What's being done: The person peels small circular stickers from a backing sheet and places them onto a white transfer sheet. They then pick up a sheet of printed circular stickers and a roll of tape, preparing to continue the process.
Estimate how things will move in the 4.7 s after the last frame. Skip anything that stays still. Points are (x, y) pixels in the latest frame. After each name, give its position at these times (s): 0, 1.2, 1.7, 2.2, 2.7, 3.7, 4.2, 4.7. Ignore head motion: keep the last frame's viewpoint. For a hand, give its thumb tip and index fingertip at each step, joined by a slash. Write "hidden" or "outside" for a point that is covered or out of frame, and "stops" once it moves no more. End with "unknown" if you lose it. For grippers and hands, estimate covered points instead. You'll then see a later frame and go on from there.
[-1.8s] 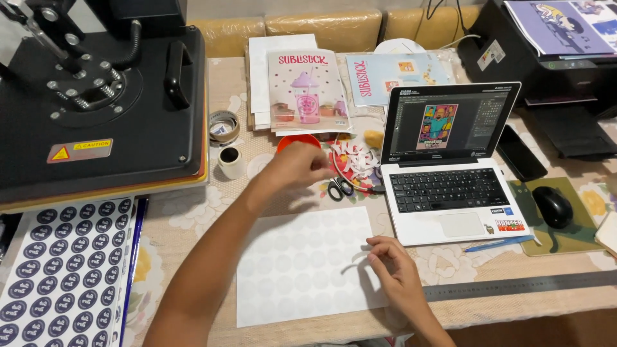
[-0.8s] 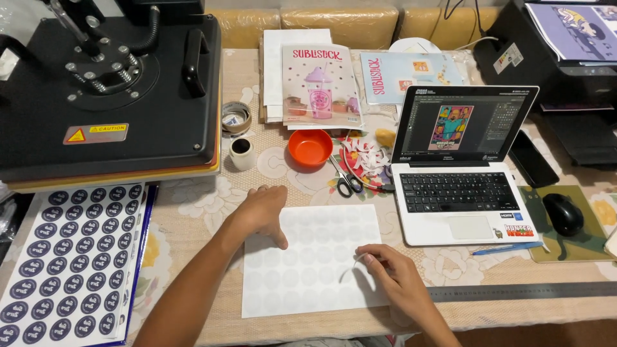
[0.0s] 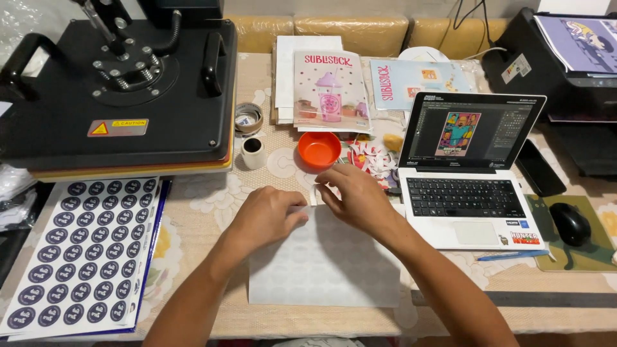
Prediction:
white sheet with faint circles: (324, 254) (323, 252) (323, 252) (324, 252) (325, 252) (330, 241) (337, 218) (326, 182)
left hand: (303, 217)/(304, 209) (305, 214)/(302, 207) (307, 213)/(305, 207) (309, 215)/(305, 208) (306, 222)/(303, 210) (274, 218)/(268, 177) (282, 201)/(282, 202) (263, 173)/(261, 176)
right hand: (323, 187)/(319, 183) (315, 201)/(315, 203) (315, 198)/(313, 202) (310, 207)/(306, 191) (308, 216)/(307, 194) (319, 204)/(315, 189) (349, 177)/(344, 159) (389, 199)/(390, 180)

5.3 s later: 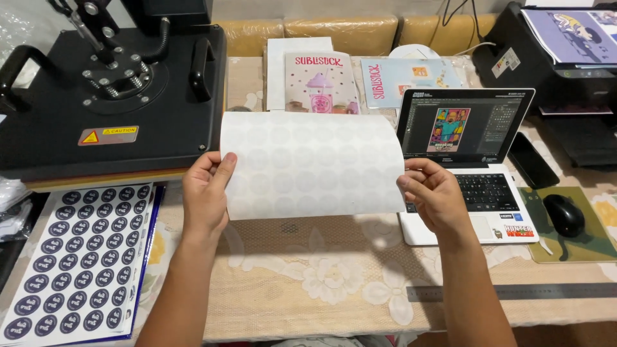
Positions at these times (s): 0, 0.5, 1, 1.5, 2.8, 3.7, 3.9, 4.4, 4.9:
white sheet with faint circles: (313, 164) (323, 170) (336, 176) (345, 182) (332, 189) (314, 169) (312, 168) (306, 154) (305, 156)
left hand: (230, 154)/(233, 160) (241, 176)/(242, 181) (261, 206)/(258, 208) (285, 213)/(294, 163) (277, 171)/(281, 178) (259, 143)/(263, 157) (257, 142)/(260, 158) (251, 142)/(255, 158) (255, 203)/(233, 163)
right hand: (404, 181)/(403, 166) (407, 173)/(404, 162) (420, 157)/(408, 151) (388, 130)/(383, 146) (383, 175)/(386, 158) (365, 204)/(369, 189) (366, 201)/(372, 184) (358, 218)/(365, 205) (360, 222)/(362, 206)

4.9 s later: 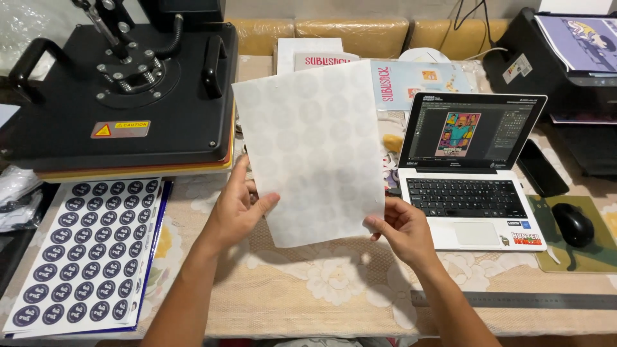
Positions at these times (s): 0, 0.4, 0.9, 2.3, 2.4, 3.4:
white sheet with faint circles: (314, 154) (300, 175) (307, 210) (318, 227) (319, 230) (317, 237)
left hand: (263, 200)/(242, 159) (260, 209)/(242, 168) (262, 234)/(250, 194) (278, 233)/(262, 198) (283, 234)/(266, 200) (281, 243)/(264, 206)
right hand: (367, 221)/(369, 206) (355, 221)/(359, 204) (340, 213)/(354, 187) (346, 212)/(364, 186) (344, 215)/(364, 190) (339, 233)/(346, 205)

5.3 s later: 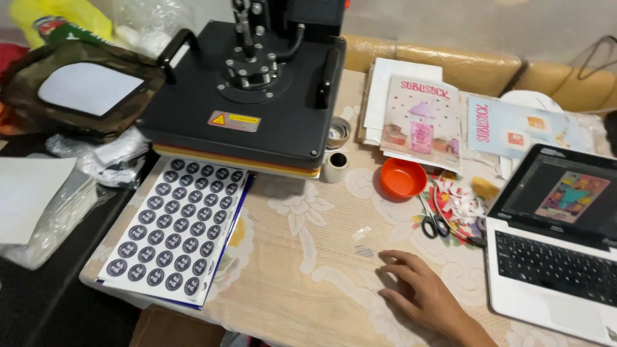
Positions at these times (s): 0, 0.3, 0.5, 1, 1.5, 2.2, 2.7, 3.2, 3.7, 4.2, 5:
sheet of dark round printed stickers: (175, 227) (175, 227) (175, 227) (175, 227) (192, 212) (188, 217) (322, 285) (368, 285) (364, 280) stops
red plastic bowl: (403, 178) (403, 178) (403, 178) (403, 178) (403, 178) (403, 178) (403, 178) (403, 178) (403, 178) (399, 183) (379, 178)
right hand: (383, 292)/(378, 271) (374, 287)/(374, 271) (375, 287)/(376, 272) (377, 291)/(378, 278) (379, 289)/(379, 275) (379, 289)/(379, 276) (407, 270)/(386, 270) (419, 299)/(424, 268) (427, 237)/(427, 230) (429, 244)/(433, 243) (426, 243)/(425, 241)

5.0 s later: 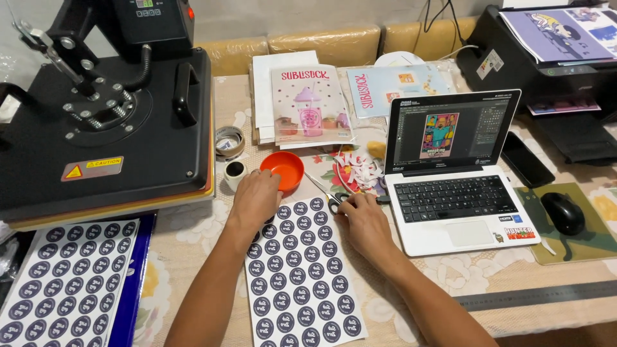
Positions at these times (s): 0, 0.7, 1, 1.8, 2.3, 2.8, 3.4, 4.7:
black-handled scissors: (331, 198) (364, 170) (371, 169) (367, 183) (364, 183) (361, 183) (368, 182) (401, 186)
red plastic bowl: (282, 171) (295, 174) (310, 176) stops
white sheet with gray watermark text: hidden hidden hidden hidden hidden (322, 141) (313, 149) (298, 171)
left hand: (279, 193)/(274, 188) (286, 197)/(286, 192) (273, 185)/(285, 170) (320, 143)/(319, 145) (321, 138)/(319, 141) (321, 143)/(318, 148) (317, 166)/(315, 164) (237, 175)/(234, 165)
right hand: (341, 216)/(340, 215) (378, 181)/(373, 186) (376, 182)/(369, 188) (345, 203)/(354, 179) (343, 206)/(350, 181) (342, 207)/(349, 181) (347, 194)/(360, 173) (374, 193)/(385, 167)

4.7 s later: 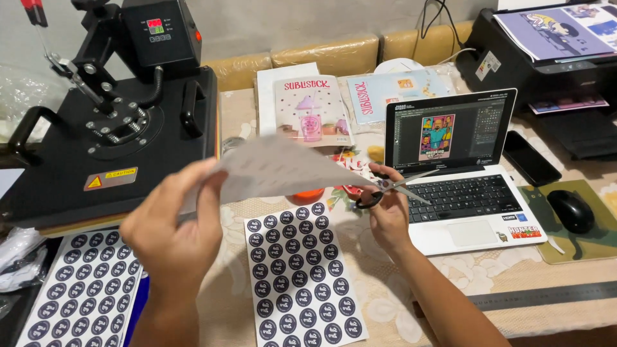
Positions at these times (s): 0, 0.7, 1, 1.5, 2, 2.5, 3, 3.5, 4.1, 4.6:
black-handled scissors: (390, 187) (398, 179) (378, 187) (367, 188) (376, 184) (385, 176) (357, 199) (360, 227) (355, 228) hidden
white sheet with gray watermark text: (280, 172) (308, 272) (255, 251) (244, 252) (254, 263) (273, 275) (297, 277) (299, 276) (304, 275) (303, 270)
left hand: (224, 177)/(220, 168) outside/(230, 323) (196, 307)/(190, 301) (208, 324)/(185, 313) (180, 269)/(176, 247) (251, 209)/(258, 205) (284, 214)/(288, 205) (287, 217)/(292, 208) (291, 214)/(294, 206) (290, 217)/(291, 200)
right hand: (366, 195)/(377, 169) (384, 191)/(386, 162) (366, 208)/(364, 174) (354, 203)/(349, 182) (371, 195)/(358, 173) (377, 189)/(369, 167) (351, 214)/(349, 202) (367, 240)/(371, 230) (344, 237)/(347, 226) (331, 227)/(331, 220)

